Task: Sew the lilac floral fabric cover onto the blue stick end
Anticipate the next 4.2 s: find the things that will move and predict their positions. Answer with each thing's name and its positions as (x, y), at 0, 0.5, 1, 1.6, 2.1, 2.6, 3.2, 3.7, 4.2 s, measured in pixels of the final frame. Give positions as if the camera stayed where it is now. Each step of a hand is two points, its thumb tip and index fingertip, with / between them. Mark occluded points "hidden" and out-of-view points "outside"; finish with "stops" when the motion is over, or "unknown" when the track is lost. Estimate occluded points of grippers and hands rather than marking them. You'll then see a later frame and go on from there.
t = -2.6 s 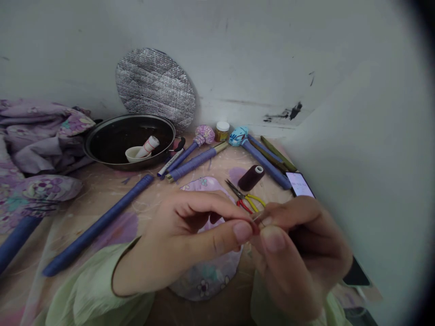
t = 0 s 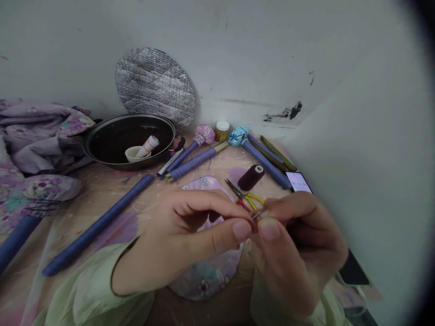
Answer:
small silver sewing needle: (257, 214) (258, 214) (257, 214) (253, 208) (252, 208) (243, 197) (231, 189) (229, 188) (227, 191)
dark sewing thread strand: (252, 220) (252, 220) (252, 220) (249, 216) (248, 215) (241, 203) (231, 198) stops
left hand: (262, 232)/(266, 239) (260, 235)/(266, 238) (258, 230)/(267, 235) (252, 226)/(265, 233) (250, 222)/(260, 233) (239, 208)/(250, 198) (225, 199)/(230, 207) (227, 198)/(230, 210) (225, 196)/(229, 211)
right hand: (252, 215)/(261, 231) (255, 214)/(263, 232) (257, 214)/(262, 231) (249, 212)/(253, 220) (255, 206)/(248, 216) (249, 202)/(244, 212) (224, 209)/(225, 209) (225, 208)/(225, 193) (225, 209)/(220, 205)

